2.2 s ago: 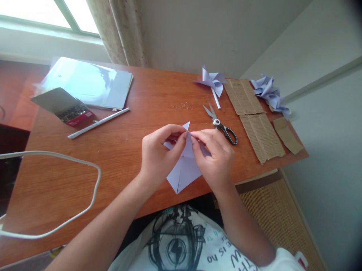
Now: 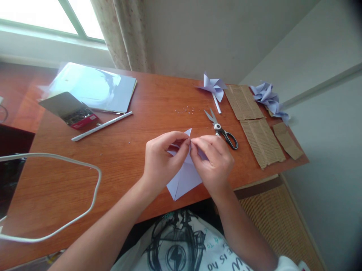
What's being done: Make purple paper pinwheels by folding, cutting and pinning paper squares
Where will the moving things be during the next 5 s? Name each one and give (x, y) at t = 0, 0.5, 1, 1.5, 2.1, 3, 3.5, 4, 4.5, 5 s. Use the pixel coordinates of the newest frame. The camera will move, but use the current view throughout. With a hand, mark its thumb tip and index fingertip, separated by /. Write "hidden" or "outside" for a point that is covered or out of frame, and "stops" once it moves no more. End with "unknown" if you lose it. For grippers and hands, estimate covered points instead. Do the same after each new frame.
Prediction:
purple paper square with diagonal cuts: (186, 166) (188, 165) (186, 164) (188, 168) (193, 170) (189, 169) (188, 166) (189, 164) (190, 160) (190, 158)
black and white scissors: (218, 128) (218, 128) (218, 128) (218, 128) (218, 128) (218, 128) (223, 131) (234, 141) (212, 149) (211, 150)
left hand: (188, 143)/(191, 144) (188, 144)/(192, 144) (188, 142)/(190, 141) (192, 143)/(193, 147) (197, 148)/(197, 151) (197, 147)/(196, 150) (197, 145)/(194, 148) (195, 144)/(194, 146) (192, 145)/(197, 145) (191, 147)/(195, 146)
right hand: (195, 144)/(190, 143) (197, 141)/(192, 142) (196, 146)/(188, 139) (211, 140)/(206, 137) (202, 145)/(200, 150) (220, 139)/(221, 130) (224, 143)/(226, 137) (236, 165)/(229, 144) (218, 166)/(218, 142) (218, 166)/(218, 142)

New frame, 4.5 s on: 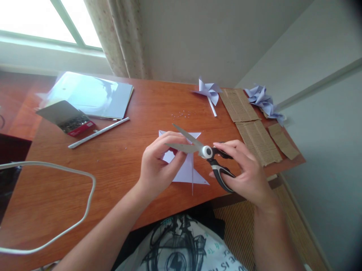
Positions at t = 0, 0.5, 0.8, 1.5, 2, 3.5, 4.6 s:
black and white scissors: (207, 153) (206, 153) (205, 153) (205, 154) (205, 154) (217, 135) (217, 135)
left hand: (186, 150)/(191, 149) (186, 151)/(190, 150) (186, 150)/(190, 150) (186, 150)/(189, 151) (187, 150)/(191, 150) (185, 142)/(184, 144) (187, 150)/(190, 151)
right hand: (214, 169)/(212, 146) (214, 169)/(213, 145) (215, 168)/(212, 145) (214, 169)/(210, 146) (215, 167)/(211, 146) (220, 147)/(222, 139) (193, 149)/(189, 147)

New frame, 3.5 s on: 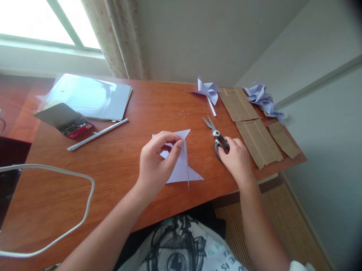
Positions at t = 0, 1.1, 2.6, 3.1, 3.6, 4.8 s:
purple paper square with diagonal cuts: (179, 161) (185, 167) (185, 165) (185, 163) (187, 161) (181, 167)
left hand: (184, 143)/(183, 145) (187, 151)/(189, 152) (188, 152)/(190, 155) (181, 147)/(184, 147) (175, 140)/(172, 128) (178, 145)/(181, 143)
right hand: (220, 147)/(222, 139) (193, 149)/(189, 148) (201, 148)/(198, 149) (204, 147)/(203, 147) (210, 149)/(210, 149) (204, 146)/(202, 142)

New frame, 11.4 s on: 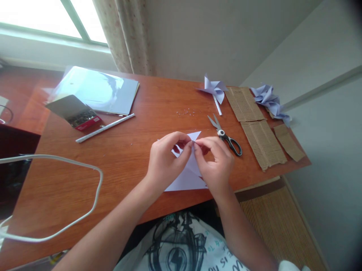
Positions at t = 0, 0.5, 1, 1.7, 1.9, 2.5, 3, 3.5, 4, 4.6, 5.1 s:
left hand: (191, 145)/(191, 147) (190, 145)/(192, 147) (189, 143)/(191, 144) (193, 144)/(194, 146) (193, 146)/(196, 148) (197, 146)/(196, 148) (200, 148)/(198, 149) (200, 148)/(198, 149) (199, 148)/(197, 149) (199, 148)/(197, 149) (195, 148)/(196, 150)
right hand: (198, 145)/(193, 146) (199, 147)/(193, 144) (197, 150)/(189, 140) (200, 143)/(196, 144) (199, 143)/(198, 146) (200, 145)/(200, 147) (200, 145)/(200, 146) (199, 145)/(200, 148) (199, 144)/(200, 147) (199, 139)/(199, 139) (214, 136)/(212, 133)

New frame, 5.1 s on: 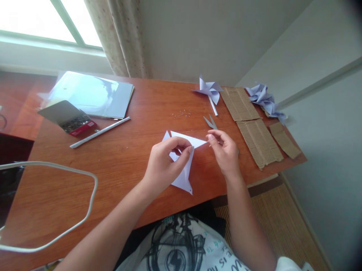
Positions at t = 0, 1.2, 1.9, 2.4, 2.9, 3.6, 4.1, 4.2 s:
black and white scissors: hidden (223, 143) (206, 148) (209, 147) (206, 154) stops
right hand: (210, 137)/(208, 134) (227, 158)/(224, 146) (206, 178)/(202, 149) (208, 166)/(209, 147) (207, 174)/(208, 151) stops

